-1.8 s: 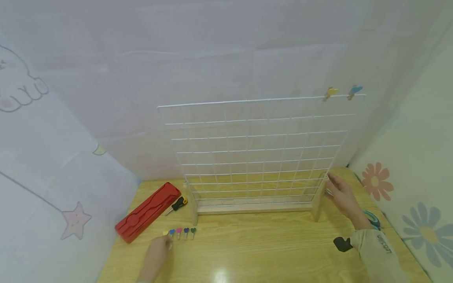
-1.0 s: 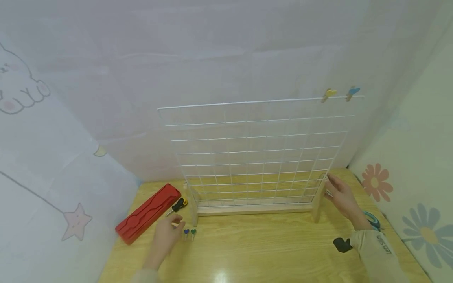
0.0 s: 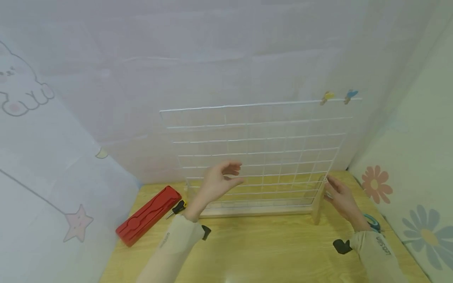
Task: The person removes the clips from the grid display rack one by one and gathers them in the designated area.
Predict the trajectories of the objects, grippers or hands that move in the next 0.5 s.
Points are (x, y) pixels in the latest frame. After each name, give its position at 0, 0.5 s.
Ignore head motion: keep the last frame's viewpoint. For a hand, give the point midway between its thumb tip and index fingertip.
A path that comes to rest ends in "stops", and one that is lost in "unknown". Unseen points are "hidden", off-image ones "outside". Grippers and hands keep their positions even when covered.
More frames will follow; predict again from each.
left hand: (238, 173) (270, 141)

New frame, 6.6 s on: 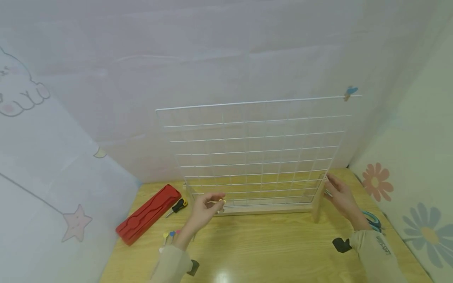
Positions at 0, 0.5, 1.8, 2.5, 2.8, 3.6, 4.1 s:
yellow heart clip: (223, 204) (205, 224) (179, 247) (179, 247) hidden hidden hidden
left hand: (218, 199) (200, 219) (171, 245) (173, 237) (184, 225) (240, 167) (279, 131)

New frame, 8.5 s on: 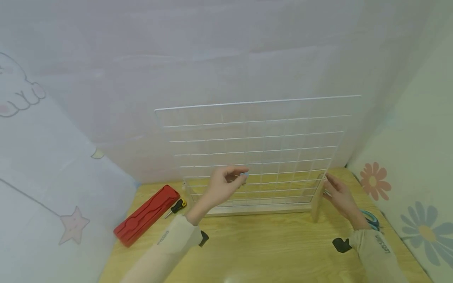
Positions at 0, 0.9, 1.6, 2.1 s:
light blue heart clip: (246, 177) (193, 218) (184, 239) (190, 248)
left hand: (241, 175) (189, 214) (179, 236) (186, 245)

